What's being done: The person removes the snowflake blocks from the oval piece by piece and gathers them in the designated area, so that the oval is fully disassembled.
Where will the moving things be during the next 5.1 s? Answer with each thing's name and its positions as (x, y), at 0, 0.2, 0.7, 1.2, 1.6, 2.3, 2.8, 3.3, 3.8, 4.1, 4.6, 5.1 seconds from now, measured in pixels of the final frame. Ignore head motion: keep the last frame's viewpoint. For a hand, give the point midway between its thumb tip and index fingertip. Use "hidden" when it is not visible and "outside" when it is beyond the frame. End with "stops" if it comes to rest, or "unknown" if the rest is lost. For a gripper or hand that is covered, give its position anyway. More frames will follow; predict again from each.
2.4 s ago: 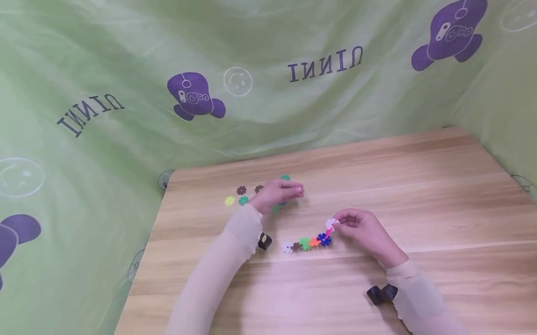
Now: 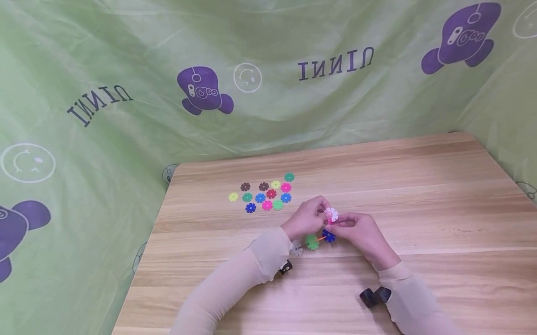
white snowflake block: (331, 215) (332, 213) (332, 211) (316, 195) (306, 195) (301, 191) stops
pink snowflake block: (330, 222) (330, 221) (330, 220) (332, 227) (330, 226) (331, 224) (330, 222) (326, 222) (324, 222) (321, 221) (320, 219) (299, 196)
light green snowflake block: (312, 242) (314, 241) (317, 243) (314, 250) (313, 247) (314, 245) (313, 243) (313, 245) (320, 249) (322, 250) (320, 249) (325, 246)
brown snowflake block: (304, 247) (305, 247) (309, 249) (305, 254) (305, 253) (307, 251) (306, 249) (305, 251) (317, 260) (320, 260) (318, 259) (321, 256)
white snowflake block: (296, 249) (299, 250) (303, 252) (298, 259) (297, 257) (299, 256) (298, 254) (299, 256) (314, 268) (318, 269) (315, 269) (318, 264)
left hand: (331, 216) (331, 214) (332, 214) (319, 199) (306, 194) (298, 186) (325, 211) (330, 221) (324, 221) (323, 223) (322, 219) (302, 200)

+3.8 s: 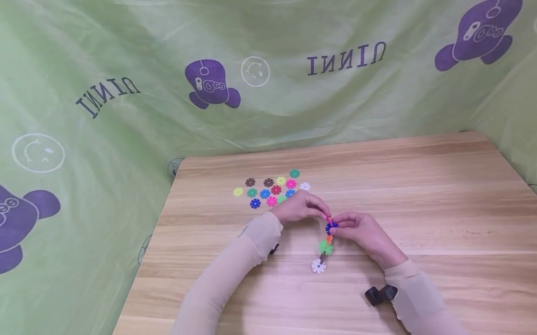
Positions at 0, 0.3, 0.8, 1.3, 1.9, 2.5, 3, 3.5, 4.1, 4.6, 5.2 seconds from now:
pink snowflake block: (331, 220) (327, 219) (327, 217) (306, 193) (305, 196) stops
dark blue snowflake block: (331, 228) (331, 228) (330, 225) (335, 224) (336, 225) (335, 223) (333, 222) (330, 213) (329, 208) (328, 207) (300, 198)
orange snowflake block: (329, 239) (330, 239) (329, 236) (332, 235) (335, 235) (333, 233) (331, 232) (327, 223) (330, 219) (328, 220) (334, 218)
light green snowflake block: (326, 248) (328, 248) (325, 247) (330, 244) (332, 243) (330, 242) (329, 241) (325, 232) (328, 229) (328, 234) (332, 230)
brown snowflake block: (322, 258) (325, 258) (323, 257) (327, 254) (329, 253) (328, 253) (325, 251) (324, 243) (330, 240) (326, 244) (330, 240)
white snowflake block: (319, 266) (323, 267) (320, 267) (323, 262) (325, 262) (324, 261) (322, 259) (323, 251) (330, 248) (327, 252) (329, 248)
left hand: (330, 219) (329, 221) (328, 217) (308, 197) (304, 198) (310, 197) (329, 219) (329, 213) (330, 211) (330, 210) (300, 200)

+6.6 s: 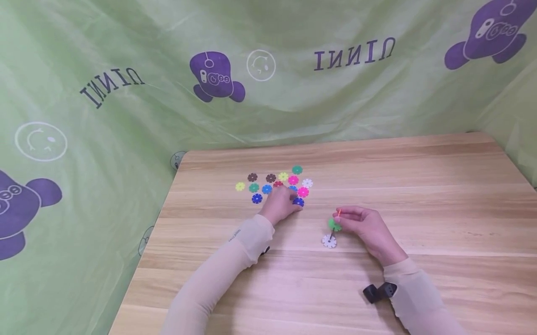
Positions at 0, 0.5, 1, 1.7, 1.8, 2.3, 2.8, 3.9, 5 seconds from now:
orange snowflake block: (339, 212) (337, 212) (337, 213) (338, 212) (338, 212) (336, 212) (322, 194) (286, 203) (286, 205)
left hand: (301, 203) (333, 208) (341, 214) (342, 217) (342, 217) (340, 217) (326, 197) (286, 203) (331, 223)

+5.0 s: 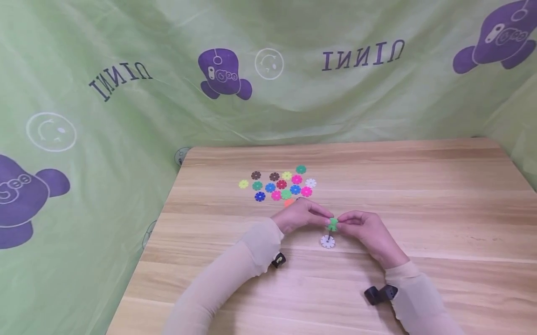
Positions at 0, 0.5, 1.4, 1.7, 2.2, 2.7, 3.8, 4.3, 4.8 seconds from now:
light green snowflake block: (332, 224) (333, 220) (331, 218) (322, 208) (274, 206) (270, 208) stops
brown snowflake block: (330, 234) (331, 231) (331, 228) (333, 227) (336, 225) (337, 225) (336, 225) (331, 221) (321, 222)
white snowflake block: (327, 241) (330, 239) (331, 239) (333, 240) (336, 237) (337, 236) (335, 235) (332, 231) (340, 228)
left hand: (334, 223) (333, 220) (333, 220) (322, 209) (274, 208) (271, 204) (338, 227) (335, 222) unknown

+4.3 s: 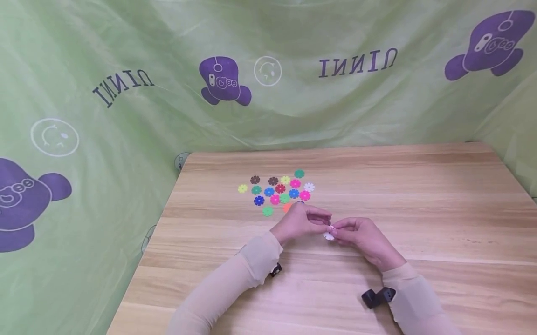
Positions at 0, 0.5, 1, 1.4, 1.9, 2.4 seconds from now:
brown snowflake block: (329, 223) (319, 225) (310, 227) (310, 227) (310, 227) hidden

